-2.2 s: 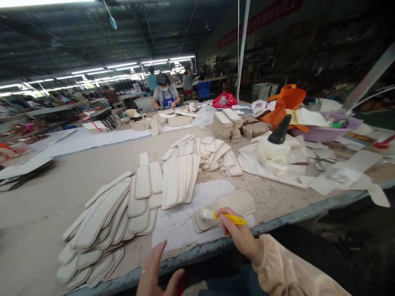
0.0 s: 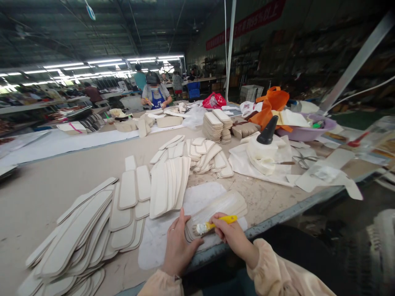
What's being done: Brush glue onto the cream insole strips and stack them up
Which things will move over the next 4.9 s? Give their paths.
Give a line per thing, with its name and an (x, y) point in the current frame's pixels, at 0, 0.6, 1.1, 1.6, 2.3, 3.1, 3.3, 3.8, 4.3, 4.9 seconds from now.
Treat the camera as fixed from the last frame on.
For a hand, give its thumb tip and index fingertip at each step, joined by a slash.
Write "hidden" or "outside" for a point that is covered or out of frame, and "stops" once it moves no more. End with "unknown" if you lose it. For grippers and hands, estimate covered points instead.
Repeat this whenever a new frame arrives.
yellow-handled glue brush: (215, 224) (255, 205) (240, 222) (260, 202) (258, 203) (260, 202) (265, 200) (260, 192) (251, 192) (243, 189)
cream insole strip: (159, 190) (159, 190) (159, 190) (159, 190) (158, 186) (155, 185) (156, 201) (210, 212) (202, 210) (213, 212)
left hand: (198, 239)/(184, 208) (197, 235)/(185, 209) (196, 236)/(185, 209) (199, 247)/(189, 215) (161, 211)/(164, 207) (146, 210)/(149, 208) (136, 223)/(137, 215) (193, 223)/(191, 223) (184, 224)/(180, 221) (190, 228)/(191, 232)
right hand: (215, 219)/(213, 223) (249, 204)/(245, 202) (236, 221)/(232, 223) (256, 199)/(253, 199) (254, 203)/(252, 200) (255, 202)/(251, 194) (258, 198)/(253, 192) (248, 196)/(255, 192) (243, 193)/(246, 192) (234, 194)/(237, 189)

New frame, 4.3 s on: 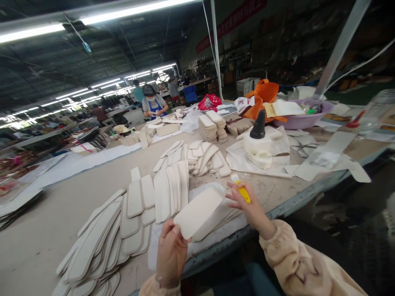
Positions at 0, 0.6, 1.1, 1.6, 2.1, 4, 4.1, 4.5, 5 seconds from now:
yellow-handled glue brush: (241, 189) (236, 187) (235, 191) (235, 191) (236, 191) (219, 209) (221, 208) (240, 190) (242, 185)
cream insole strip: (199, 211) (212, 212) (212, 215) (212, 216) (212, 215) (207, 220) (207, 220) (212, 216) (212, 213)
left hand: (179, 226)/(176, 223) (191, 230)/(192, 233) (190, 230)/(192, 234) (193, 242)/(192, 230) (195, 244)/(200, 237) unknown
right hand: (234, 191)/(238, 190) (228, 193)/(231, 188) (230, 197)/(230, 191) (229, 198)/(229, 192) (230, 197)/(230, 190) (214, 230)/(215, 216) (216, 227)/(217, 214) (233, 197)/(233, 192) (233, 190)/(236, 183)

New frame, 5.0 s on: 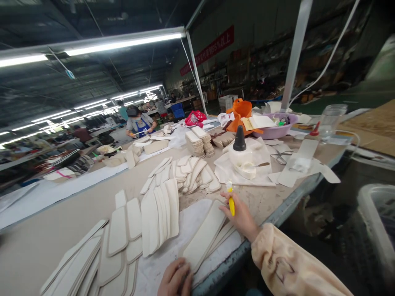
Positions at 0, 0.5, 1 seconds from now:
yellow-handled glue brush: (231, 200) (223, 183) (229, 183)
cream insole strip: (205, 235) (204, 234) (224, 243)
beige insole backing strip: hidden (205, 236) (224, 245)
right hand: (223, 207)/(225, 199) (212, 195)/(220, 187) (219, 195)/(225, 186)

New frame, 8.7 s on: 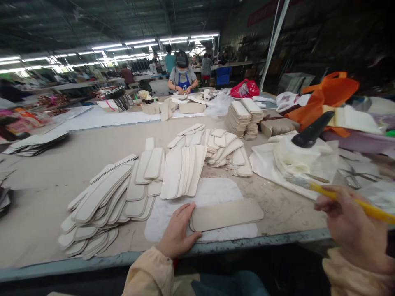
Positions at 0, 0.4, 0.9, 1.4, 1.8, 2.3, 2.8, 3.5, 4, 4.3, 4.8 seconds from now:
yellow-handled glue brush: (338, 197) (230, 223) (219, 221) (262, 215) (277, 215) (221, 227) (251, 223) (281, 224) (264, 224) (266, 223) (220, 222)
right hand: (339, 192)/(321, 190) (230, 220)/(224, 220) (217, 218)/(213, 220) (259, 210)/(253, 212) (274, 211)/(270, 211) (218, 221)/(213, 226) (249, 217)/(243, 221) (276, 218)/(268, 221) (260, 219)/(254, 222) (262, 219)/(255, 219) (218, 219)/(212, 221)

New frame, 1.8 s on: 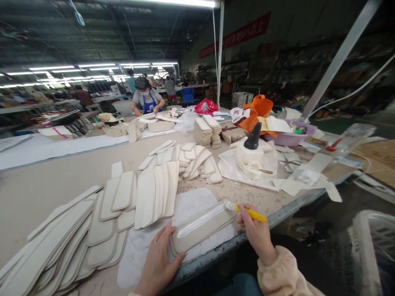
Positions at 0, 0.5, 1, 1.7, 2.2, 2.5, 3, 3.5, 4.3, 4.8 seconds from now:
yellow-handled glue brush: (246, 211) (202, 239) (227, 225) (248, 218) (238, 223) (238, 222) (201, 234) (240, 213) hidden hidden
left hand: (180, 251)/(171, 222) (180, 255)/(172, 222) (180, 251)/(172, 221) (179, 250)/(172, 222) (180, 251)/(173, 222) (180, 252)/(173, 222) (179, 253)/(171, 221) (180, 251)/(170, 221) (181, 261)/(173, 226) (146, 229)/(146, 217)
right hand: (243, 208)/(241, 209) (198, 234)/(195, 241) (224, 221)/(221, 226) (244, 214)/(240, 218) (233, 219)/(231, 224) (234, 219)/(230, 220) (198, 232)/(194, 236) (236, 210)/(232, 212) unknown

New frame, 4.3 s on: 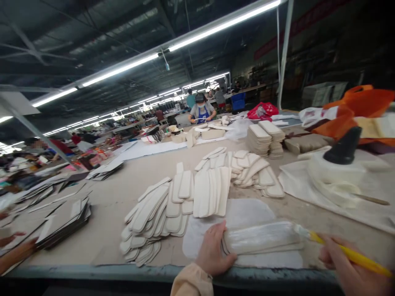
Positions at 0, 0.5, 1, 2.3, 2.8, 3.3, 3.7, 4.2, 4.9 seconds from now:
yellow-handled glue brush: hidden hidden (329, 246) (332, 251) (339, 250) (351, 252) (333, 240) (301, 216) (295, 218)
cream insole strip: (201, 194) (201, 194) (201, 193) (201, 191) (191, 185) (288, 283) (270, 259) (255, 233) (254, 237)
left hand: (232, 260)/(225, 224) (203, 218)/(203, 209) (200, 213)/(203, 213) (206, 206)/(203, 206) (193, 200)/(194, 202) unknown

